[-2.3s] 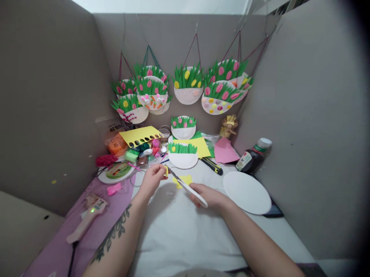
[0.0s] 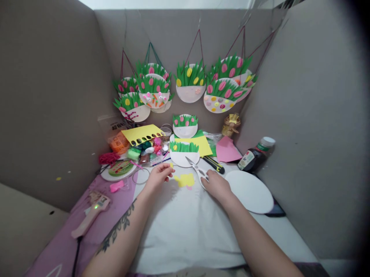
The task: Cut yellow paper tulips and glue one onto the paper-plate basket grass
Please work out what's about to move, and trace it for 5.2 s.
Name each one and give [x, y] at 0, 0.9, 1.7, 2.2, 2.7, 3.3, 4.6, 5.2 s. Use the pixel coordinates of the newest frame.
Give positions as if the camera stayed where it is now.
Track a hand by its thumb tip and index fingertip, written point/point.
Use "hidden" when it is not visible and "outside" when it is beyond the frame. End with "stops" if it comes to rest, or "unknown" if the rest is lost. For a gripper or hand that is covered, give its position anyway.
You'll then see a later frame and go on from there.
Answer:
small yellow paper tulip cutout: [172, 166] [184, 180] [183, 181] [165, 175] stops
left hand: [173, 169]/[172, 169] [185, 183]/[189, 184] [181, 179]/[181, 182] [161, 165]/[162, 166] [161, 175]/[164, 176] [163, 177]/[164, 177] stops
right hand: [203, 178]/[207, 178] [187, 183]/[187, 184] [185, 184]/[187, 186] [181, 176]/[181, 178] [171, 171]/[170, 174] [169, 173]/[169, 176] [169, 174]/[164, 170] [170, 173]/[164, 171]

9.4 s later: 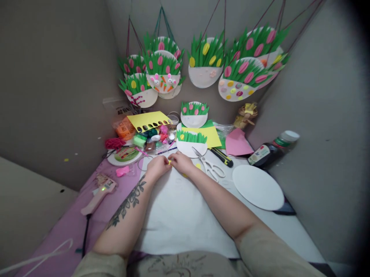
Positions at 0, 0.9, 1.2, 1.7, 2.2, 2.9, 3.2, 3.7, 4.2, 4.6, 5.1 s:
small yellow paper tulip cutout: [170, 162] [169, 164] [169, 164] [173, 158] [174, 158] [174, 156] stops
left hand: [170, 165]/[168, 164] [170, 167]/[165, 159] [170, 167]/[168, 166] [174, 160]/[171, 164] [176, 159]/[171, 165] [176, 158]/[172, 163] [177, 157]/[176, 162] stops
right hand: [171, 162]/[169, 159] [173, 162]/[169, 162] [172, 162]/[171, 161] [177, 157]/[176, 153] [177, 162]/[175, 156] [177, 161]/[178, 163] stops

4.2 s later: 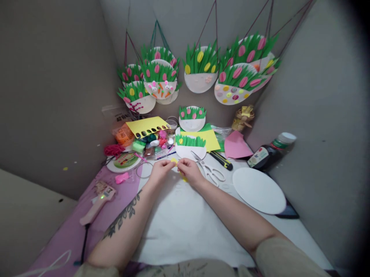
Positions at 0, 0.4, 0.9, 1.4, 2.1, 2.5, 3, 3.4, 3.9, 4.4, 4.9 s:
right hand: [178, 164]/[178, 168] [178, 163]/[179, 168] [177, 164]/[178, 168] [176, 167]/[179, 167] [177, 164]/[179, 168] [176, 166]/[178, 161] [177, 167]/[176, 164] [179, 163]/[179, 165] [178, 166]/[179, 169] [178, 166]/[175, 157] [178, 166]/[174, 158]

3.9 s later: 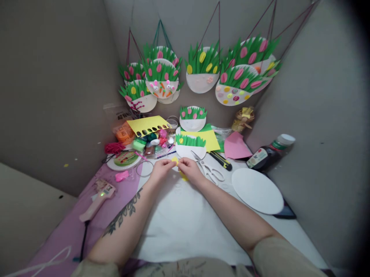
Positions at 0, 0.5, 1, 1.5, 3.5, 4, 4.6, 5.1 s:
small yellow paper tulip cutout: [175, 161] [175, 161] [176, 161] [175, 161] [179, 158] [179, 158] [182, 153] [178, 158]
right hand: [178, 165]/[179, 168] [178, 166]/[175, 156] [178, 165]/[175, 157] [178, 165]/[178, 164] [181, 162]/[182, 163] [181, 162]/[181, 163] [184, 158]/[185, 162] [181, 161]/[181, 159]

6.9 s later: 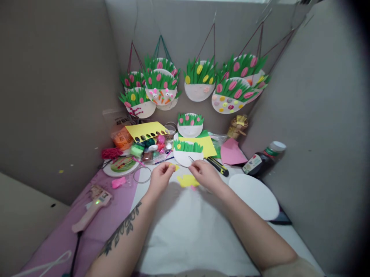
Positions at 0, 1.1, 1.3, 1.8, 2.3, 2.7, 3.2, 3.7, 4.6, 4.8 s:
white-handled scissors: [197, 164] [196, 177] [194, 178] [193, 177] [194, 178] [194, 178] [197, 179] [199, 179] [198, 174] [194, 178]
small yellow paper tulip cutout: [176, 168] [183, 158] [183, 158] [182, 159] [181, 159] [182, 159] [182, 159] [181, 160] [176, 157] [183, 163]
left hand: [175, 166]/[175, 170] [184, 156]/[184, 158] [183, 157]/[183, 159] [182, 158]/[183, 159] [182, 157]/[183, 160] [182, 157]/[183, 160] [184, 157]/[183, 161] [184, 159]/[182, 162] [179, 158]/[178, 159] [182, 164]/[184, 162]
right hand: [191, 168]/[192, 171] [193, 192]/[194, 188] stops

